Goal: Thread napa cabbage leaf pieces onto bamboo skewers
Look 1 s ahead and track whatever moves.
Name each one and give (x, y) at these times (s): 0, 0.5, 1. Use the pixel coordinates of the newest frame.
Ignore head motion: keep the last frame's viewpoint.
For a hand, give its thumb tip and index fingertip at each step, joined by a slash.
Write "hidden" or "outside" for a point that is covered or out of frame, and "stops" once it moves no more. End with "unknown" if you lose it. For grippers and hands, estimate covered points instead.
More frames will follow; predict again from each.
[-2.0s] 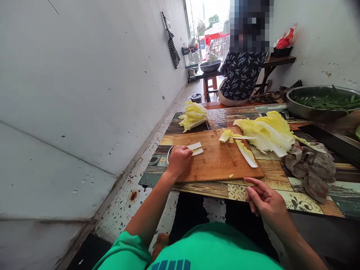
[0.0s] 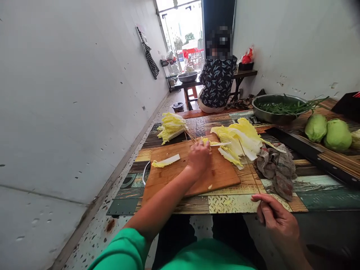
bamboo skewer: (253, 178) (218, 165) (186, 153)
yellow napa cabbage heart: (205, 142) (192, 155) (185, 168)
left hand: (211, 153)/(210, 146) (192, 155)/(192, 155) (185, 172)/(185, 161)
right hand: (261, 200)/(254, 198) (266, 200)/(257, 193) (186, 174)/(192, 166)

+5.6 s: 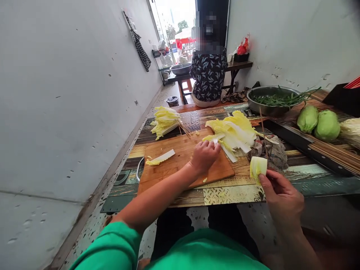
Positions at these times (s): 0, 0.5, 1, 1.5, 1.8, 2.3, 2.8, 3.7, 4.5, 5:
bamboo skewer: (263, 135) (220, 143) (179, 151) (183, 146) (187, 146) hidden hidden (189, 151) (224, 138) (285, 125)
yellow napa cabbage heart: (258, 168) (210, 164) (183, 169) (195, 168) (197, 168) (193, 172) (201, 175) (197, 176) (220, 160) (286, 144)
small narrow cabbage leaf: hidden hidden hidden hidden hidden hidden hidden hidden (191, 170) (186, 175)
short white-stemmed cabbage leaf: (215, 143) (211, 157) stops
left hand: (215, 150)/(218, 146) (210, 171)/(209, 164) (182, 175)/(180, 172) (191, 178)/(188, 167) (190, 177)/(191, 168) (194, 178)/(190, 172) (204, 186)/(199, 173) (197, 175)/(200, 171) (189, 168)/(189, 166) (187, 167)/(186, 166)
right hand: (259, 175)/(260, 171) (211, 172)/(208, 167) (179, 181)/(182, 171) (193, 176)/(188, 172) (195, 174)/(189, 171) (194, 177)/(192, 174) (200, 183)/(200, 181) (197, 179)/(198, 175) (220, 160)/(226, 162) (297, 132)/(295, 133)

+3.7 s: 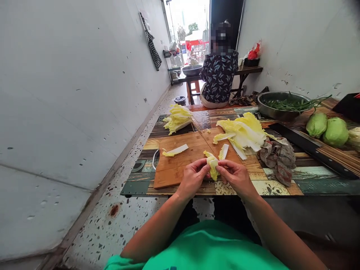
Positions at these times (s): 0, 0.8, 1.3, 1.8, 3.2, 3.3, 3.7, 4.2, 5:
bamboo skewer: (207, 144) (240, 134) (295, 128) (286, 111) (211, 172) (208, 173) (210, 183) (213, 184) (214, 182)
yellow napa cabbage heart: (213, 167) (234, 154) (295, 146) (284, 136) (290, 146) stops
small narrow cabbage leaf: hidden (213, 158) (203, 165) (197, 158) (191, 158) stops
small broad cabbage leaf: hidden hidden hidden hidden (198, 185) (193, 181) (193, 174) (193, 175) (195, 177)
left hand: (215, 165)/(215, 162) (210, 157)/(207, 157) (205, 157)/(201, 158) (198, 158)/(200, 156) (200, 178)/(202, 181) (195, 173)/(197, 177) (197, 174)/(199, 180) (196, 173)/(197, 178) (199, 175)/(199, 180)
right hand: (215, 168)/(214, 166) (236, 153)/(240, 156) (306, 134)/(304, 135) (293, 127)/(289, 130) (217, 187)/(213, 185) (221, 189)/(214, 183) (225, 198)/(215, 187) (230, 196)/(219, 186) (232, 195)/(219, 184)

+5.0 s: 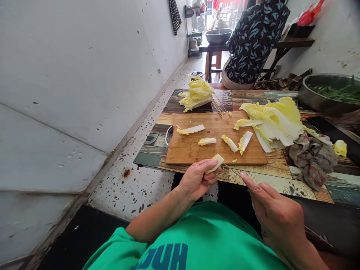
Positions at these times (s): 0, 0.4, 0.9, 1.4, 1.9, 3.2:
bamboo skewer: (233, 171) (237, 172) (236, 172) (235, 171) (233, 172) (159, 183)
small broad cabbage leaf: (215, 163) (218, 164) (217, 164) (214, 162) (218, 161) (84, 210)
left hand: (221, 161)/(218, 166) (225, 162)/(221, 168) (224, 162)/(219, 168) (222, 160)/(217, 165) (226, 162)/(222, 167) (80, 206)/(90, 206)
right hand: (253, 189)/(241, 174) (256, 192)/(244, 176) (252, 189)/(241, 176) (251, 187)/(241, 175) (247, 185)/(237, 175) (158, 187)/(161, 189)

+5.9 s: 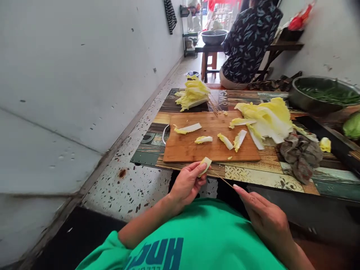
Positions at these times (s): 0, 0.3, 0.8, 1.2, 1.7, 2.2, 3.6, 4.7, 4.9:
small broad cabbage leaf: (205, 165) (200, 167) (205, 168) (206, 168) (208, 169) (210, 172) (217, 177) (218, 181) (218, 181)
left hand: (211, 163)/(209, 165) (205, 165)/(204, 168) (210, 166)/(209, 170) (211, 165)/(209, 172) (214, 168)/(213, 175) (216, 170)/(214, 176) (223, 174)/(220, 180) (224, 177)/(221, 184) (223, 177)/(221, 183)
right hand: (245, 200)/(233, 186) (241, 192)/(228, 180) (242, 193)/(230, 179) (241, 193)/(229, 180) (239, 195)/(228, 181) (239, 194)/(228, 182) (237, 191)/(222, 178) (233, 191)/(223, 184) (235, 194)/(222, 183)

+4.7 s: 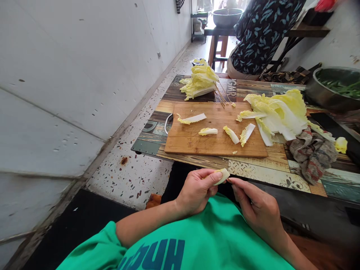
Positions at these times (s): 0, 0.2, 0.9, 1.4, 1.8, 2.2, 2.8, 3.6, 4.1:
bamboo skewer: (229, 179) (228, 180) (227, 180) (228, 165) (233, 161) (229, 164) (228, 164) (230, 167) (230, 167)
small narrow cabbage leaf: (208, 131) (208, 131) (208, 131) (211, 130) (223, 145) (219, 146) (218, 146) (221, 150) (220, 154)
small broad cabbage leaf: (222, 176) (222, 176) (214, 171) (223, 177) (226, 170) (225, 177) stops
left hand: (229, 173)/(225, 180) (229, 173)/(225, 179) (221, 170)/(219, 179) (213, 135)/(211, 127) (227, 145)/(222, 147) (218, 145)/(215, 148) (217, 146)/(216, 147) (227, 152)/(218, 158) (228, 152)/(224, 154)
right hand: (237, 187)/(227, 180) (238, 191)/(226, 179) (237, 193)/(228, 186) (238, 184)/(231, 183) (241, 181)/(232, 175) (242, 187)/(232, 180) (241, 187)/(232, 181) stops

